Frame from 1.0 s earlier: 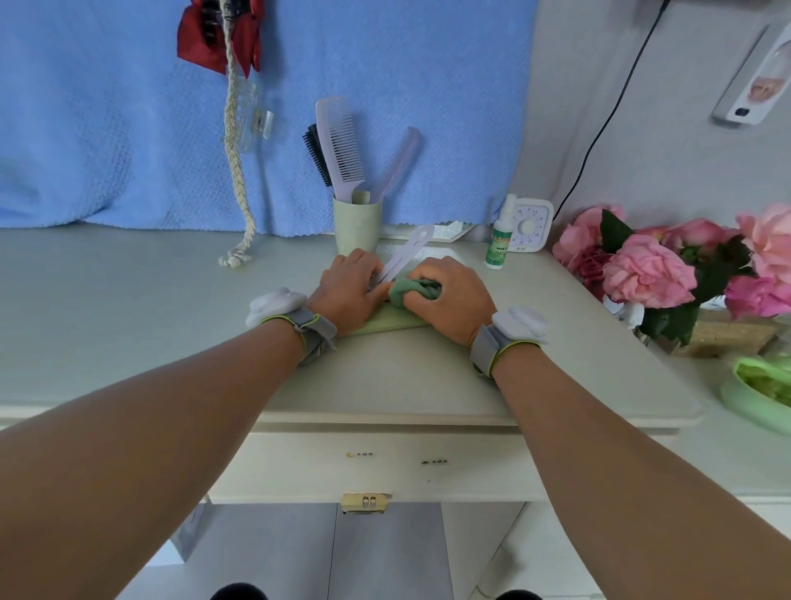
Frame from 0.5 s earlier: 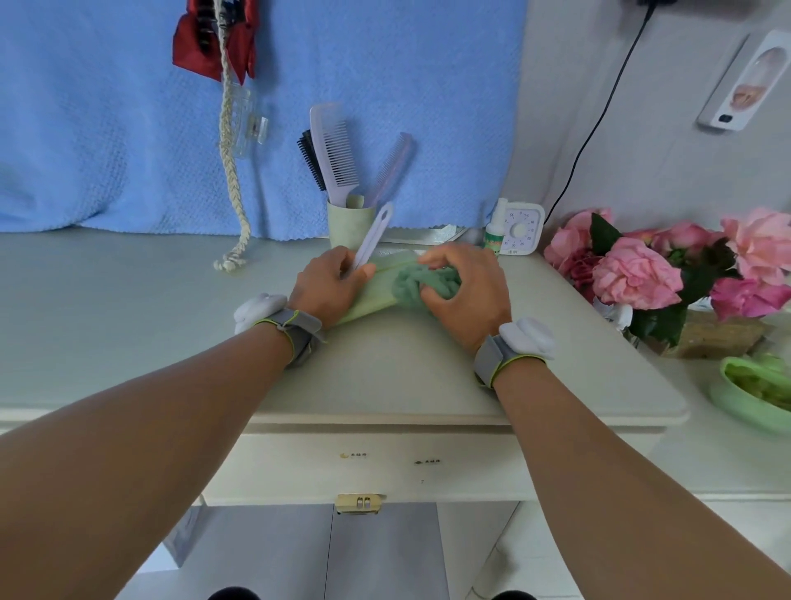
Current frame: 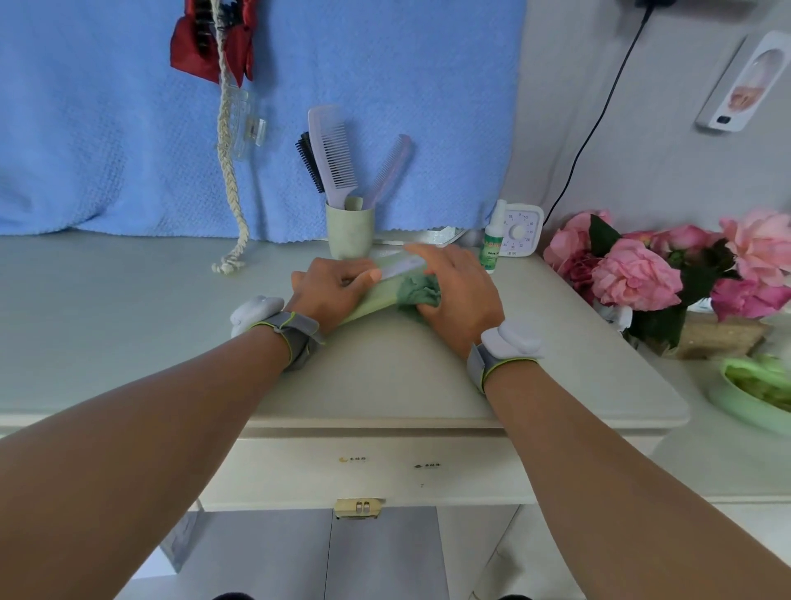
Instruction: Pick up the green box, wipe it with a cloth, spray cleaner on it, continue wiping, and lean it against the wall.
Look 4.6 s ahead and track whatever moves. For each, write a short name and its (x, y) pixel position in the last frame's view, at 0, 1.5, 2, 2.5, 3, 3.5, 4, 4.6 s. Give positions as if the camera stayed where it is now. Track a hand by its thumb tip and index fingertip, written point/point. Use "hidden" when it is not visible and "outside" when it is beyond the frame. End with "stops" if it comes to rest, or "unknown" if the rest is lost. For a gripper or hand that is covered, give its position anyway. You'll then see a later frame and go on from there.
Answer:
green mirror with white stand: (386, 285) (414, 260) (365, 270) (381, 251) (379, 253) (383, 260) (400, 272) (401, 272)
green cloth: (420, 291) (367, 231) (345, 238) (388, 295) (391, 285) (430, 277) (445, 255) (445, 273)
left hand: (376, 266)/(382, 278) (368, 270)/(364, 283) (353, 267)/(369, 261) (345, 263)/(351, 276) (346, 261)/(357, 274) (345, 267)/(361, 267) (356, 274)/(366, 281) (351, 265)/(369, 275)
right hand: (420, 300)/(410, 249) (370, 224)/(350, 211) (337, 230)/(341, 230) (377, 290)/(377, 281) (390, 290)/(387, 261) (441, 268)/(436, 263) (457, 225)/(455, 227) (458, 266)/(458, 272)

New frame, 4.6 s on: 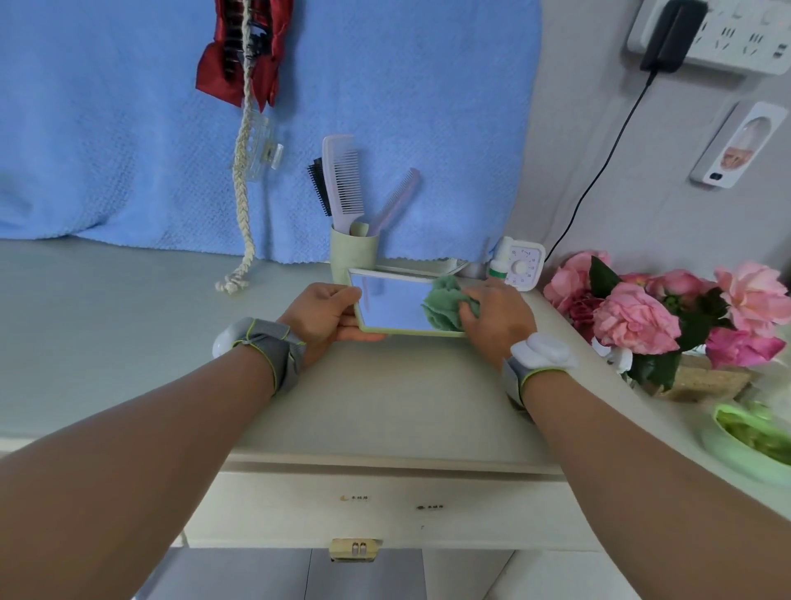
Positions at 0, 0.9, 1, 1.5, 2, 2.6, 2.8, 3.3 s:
green mirror with white stand: (410, 303) (408, 296) (402, 288) (310, 221) (171, 192) (167, 214) (178, 220) (188, 226)
green cloth: (449, 303) (480, 326) (476, 319) (514, 333) stops
left hand: (360, 293)/(378, 304) (356, 286)/(375, 297) (352, 285)/(370, 296) (303, 252)/(317, 260) (207, 233)/(210, 237) (204, 245)/(206, 251) (214, 253)/(227, 265) (216, 255)/(229, 266)
right hand: (465, 299)/(464, 304) (482, 322)/(480, 312) (461, 332)/(474, 294) (366, 265)/(371, 276) (276, 302)/(273, 289) (266, 303)/(267, 293) stops

